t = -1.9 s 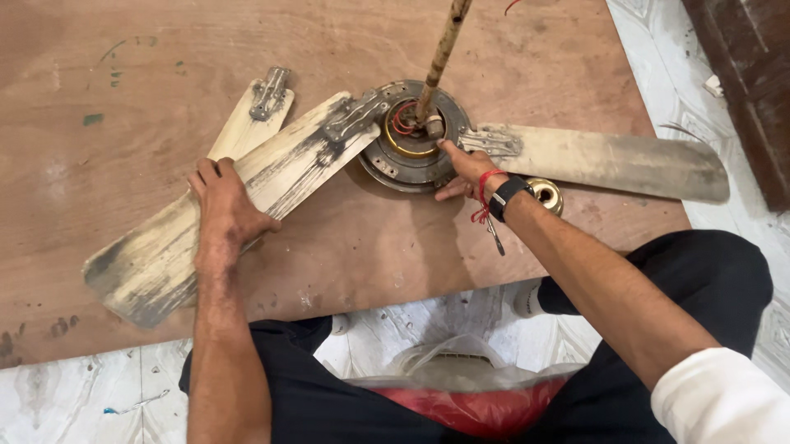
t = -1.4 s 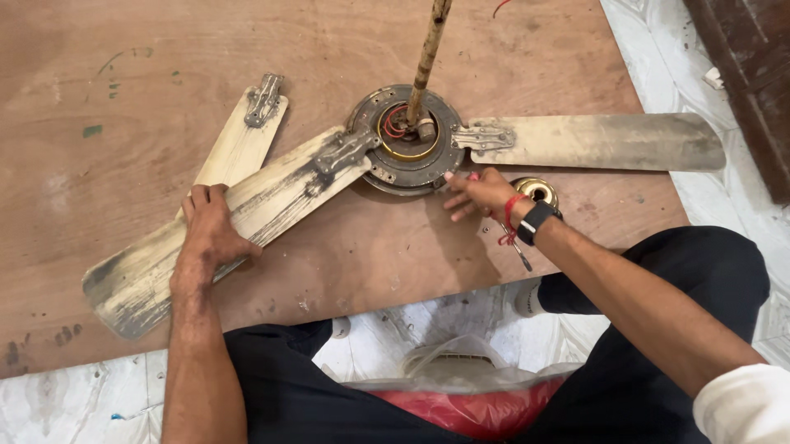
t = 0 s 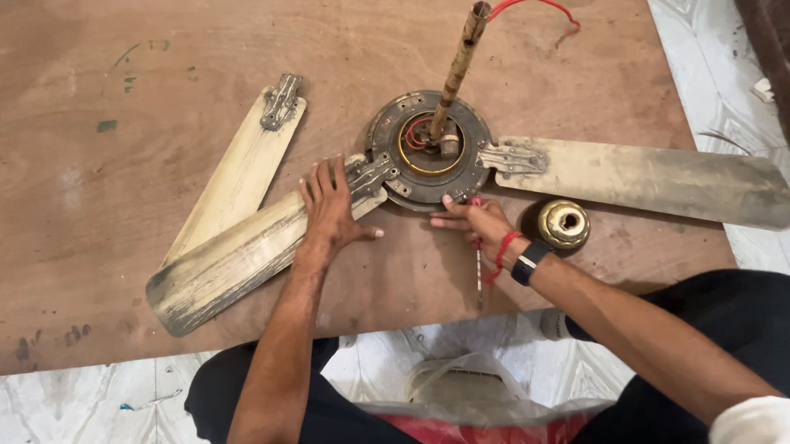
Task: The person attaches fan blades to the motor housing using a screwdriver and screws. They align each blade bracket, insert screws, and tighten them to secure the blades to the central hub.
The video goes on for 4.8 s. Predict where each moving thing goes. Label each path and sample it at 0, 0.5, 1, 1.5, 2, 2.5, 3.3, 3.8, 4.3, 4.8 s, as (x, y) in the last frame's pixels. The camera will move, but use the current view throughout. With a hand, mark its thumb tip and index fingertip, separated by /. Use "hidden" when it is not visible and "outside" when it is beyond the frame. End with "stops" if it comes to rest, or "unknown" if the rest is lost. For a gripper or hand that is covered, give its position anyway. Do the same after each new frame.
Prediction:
cream fan blade with heavy black streaks: (265, 244) (265, 255) (253, 276) (256, 279) (259, 280) (233, 291) (262, 280) (259, 273) (265, 268) (271, 264)
fan motor with downrod and one blade: (428, 149) (421, 163) (414, 170) (416, 172) (412, 155) (410, 158) (410, 158) (415, 153) stops
red-handled screwdriver: (478, 250) (493, 259) (480, 246) (477, 246) (471, 231) (499, 248) (462, 248) (459, 255) stops
left hand: (381, 240)/(336, 156) (363, 232)/(344, 168) (357, 246)/(339, 181) (359, 248)/(340, 180) (358, 248)/(336, 180) (343, 246)/(330, 181) (365, 251)/(333, 180) (355, 229)/(327, 174) (358, 232)/(334, 169) (370, 232)/(343, 174)
right hand: (447, 201)/(450, 209) (457, 212)/(451, 225) (449, 213)/(461, 222) (451, 222)/(463, 226) (442, 200)/(457, 208) (458, 227)/(449, 225) (451, 249)/(442, 215) (512, 202)/(502, 188) (485, 215)/(492, 209) (549, 169)/(539, 162)

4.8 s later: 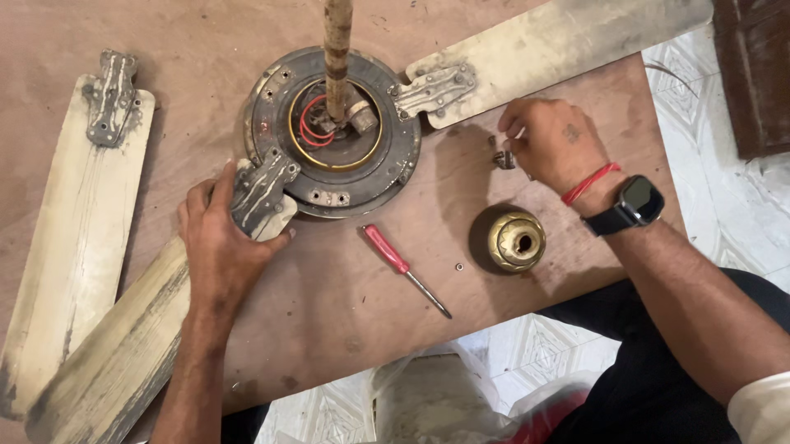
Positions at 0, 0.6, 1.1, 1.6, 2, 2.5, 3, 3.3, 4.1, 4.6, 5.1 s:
cream fan blade with heavy black streaks: (151, 314) (162, 318) (158, 323) (174, 307) stops
brass dome canopy: (515, 241) (515, 241) (515, 241) (515, 241) (515, 241) (508, 246) (454, 215) (454, 208) (460, 207) stops
small screw: hidden hidden hidden (462, 176) (393, 260) (374, 252) (376, 268) (376, 277) (376, 280) stops
small screw: hidden hidden hidden hidden (498, 154) (498, 154) (498, 154) (498, 154) (498, 154) (503, 148) (439, 191)
left hand: (289, 237)/(232, 163) (301, 236)/(225, 161) (319, 235)/(222, 152) (393, 252)/(396, 237) (386, 252)/(409, 245) (376, 255)/(378, 244) (389, 273)/(381, 266) (377, 282)/(383, 268) (363, 287)/(376, 271) (359, 279)/(375, 259) (391, 257)/(388, 238)
right hand: (514, 134)/(500, 124) (500, 172)/(499, 156) (496, 174)/(495, 164) (471, 184)/(464, 172) (412, 272)/(404, 249) (508, 285)/(498, 201) (458, 245)/(432, 180) (444, 234)/(446, 157) (531, 136)/(517, 127) (509, 141)/(505, 133) (453, 195)/(442, 184)

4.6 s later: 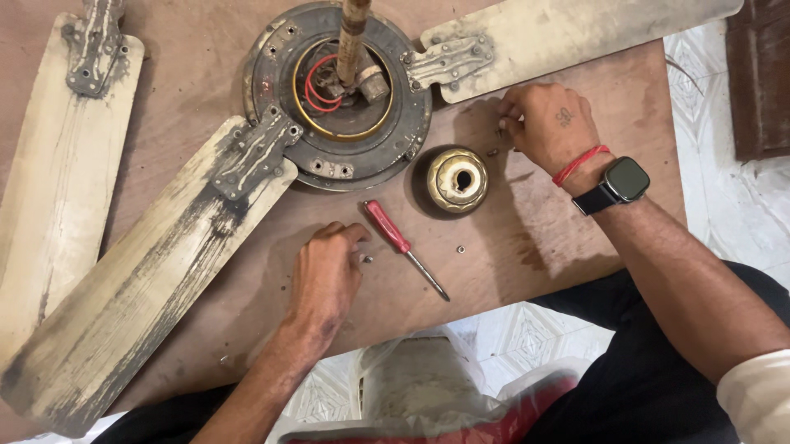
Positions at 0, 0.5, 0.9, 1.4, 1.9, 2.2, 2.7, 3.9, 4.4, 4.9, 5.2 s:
small screw: (501, 130) (437, 164) (401, 233) (361, 233) (360, 249) (356, 248) (356, 249) hidden hidden hidden hidden
small screw: (491, 153) (491, 153) (491, 153) (491, 153) (491, 153) (491, 153) (491, 153) (491, 153) (493, 151) (443, 194) (404, 229)
left hand: (348, 256)/(366, 236) (384, 231)/(381, 211) (390, 241)/(395, 221) (368, 243)/(368, 226) (353, 259)/(359, 245) (352, 257)/(357, 244) (349, 257)/(356, 238) (353, 260)/(365, 254) (352, 258)/(368, 252) (376, 231)/(381, 209) (390, 239)/(400, 213)
right hand: (508, 122)/(504, 114) (451, 169)/(440, 157) (411, 241)/(402, 204) (449, 167)/(446, 145) (485, 120)/(487, 109) (485, 123)/(488, 114) (493, 126)/(497, 116) (519, 137)/(499, 123) (501, 150)/(496, 143) (442, 177)/(440, 162) (412, 241)/(415, 230)

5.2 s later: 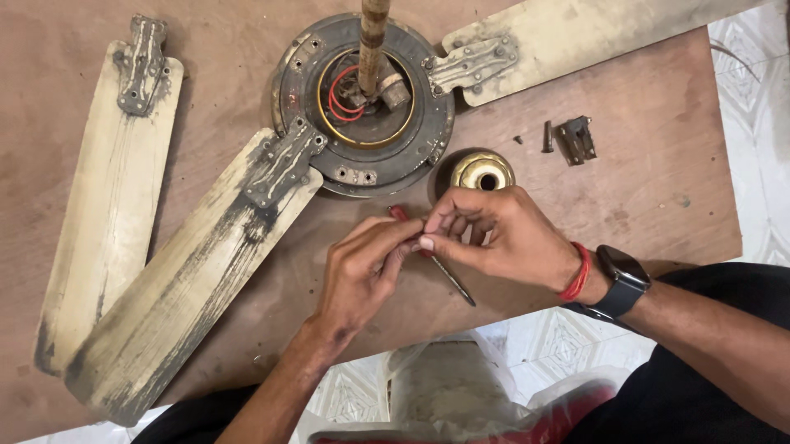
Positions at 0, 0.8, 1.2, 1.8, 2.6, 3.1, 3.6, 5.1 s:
dark metal shackle clamp: (576, 139) (576, 139) (576, 139) (576, 139) (576, 139) (576, 139) hidden (561, 104)
long dark bolt: (547, 137) (547, 137) (547, 137) (547, 137) (547, 137) (547, 137) (551, 120) hidden
small screw: (517, 139) (521, 137) (522, 136) (513, 121) (431, 230) hidden hidden hidden
left hand: (407, 243)/(416, 218) (375, 237)/(383, 227) (366, 265)/(390, 252) (368, 267)/(396, 250) (402, 248)/(423, 223) (365, 240)/(385, 231) (361, 247)/(377, 242) (385, 252)/(383, 237)
right hand: (427, 247)/(430, 236) (517, 129)/(515, 119) (527, 134)/(526, 124) (522, 123)/(519, 114) (439, 243)/(430, 229) (469, 180)/(462, 164) (558, 102)/(556, 93) (548, 118)/(577, 111)

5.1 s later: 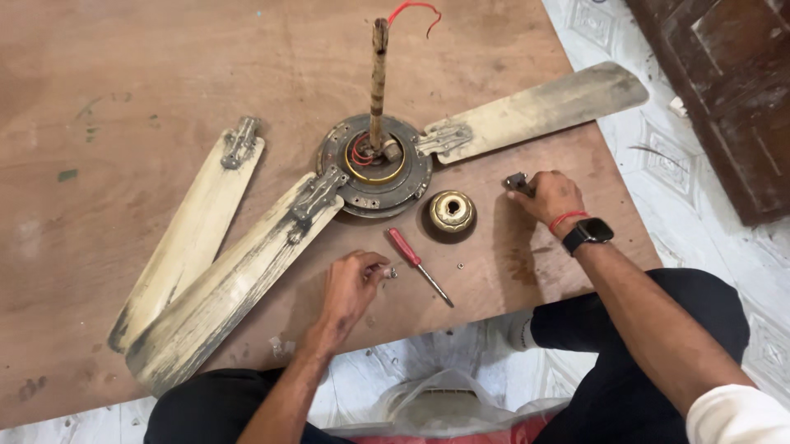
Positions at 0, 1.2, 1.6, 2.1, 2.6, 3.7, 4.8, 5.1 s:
dark metal shackle clamp: (517, 184) (389, 289) (391, 282) stops
left hand: (389, 272)/(389, 262) (366, 239)/(379, 249) (370, 237)/(379, 247) (372, 260)/(380, 227) (382, 257)/(392, 236) stops
right hand: (514, 197)/(535, 193) (410, 281)/(412, 266) (419, 281)/(409, 268) (420, 278)/(414, 263) (438, 248)/(437, 242) (416, 251)/(411, 241) stops

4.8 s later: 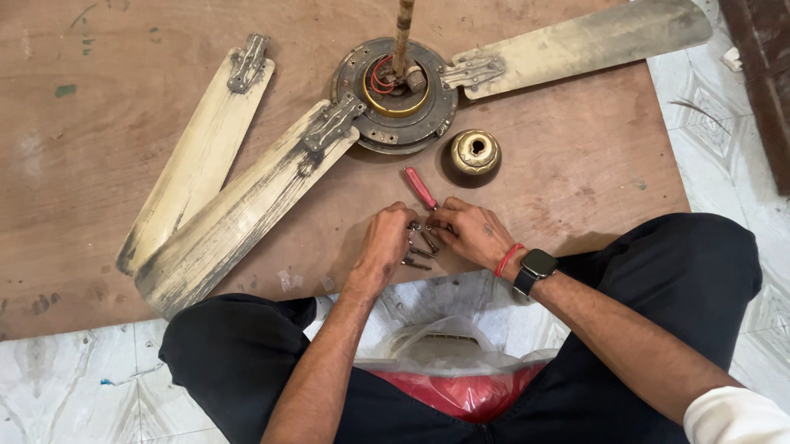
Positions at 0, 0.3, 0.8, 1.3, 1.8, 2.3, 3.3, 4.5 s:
left hand: (404, 233)/(418, 220) (402, 234)/(417, 219) (396, 232)/(414, 214) (399, 223)/(407, 207) (388, 212)/(398, 198) (386, 216)/(395, 201) (359, 185)/(305, 122) (350, 192)/(324, 128)
right hand: (439, 231)/(432, 223) (438, 232)/(433, 224) (440, 231)/(434, 221) (443, 228)/(439, 218) (468, 216)/(467, 207) (434, 241)/(428, 230) (443, 161)/(441, 153) (411, 167)/(408, 171)

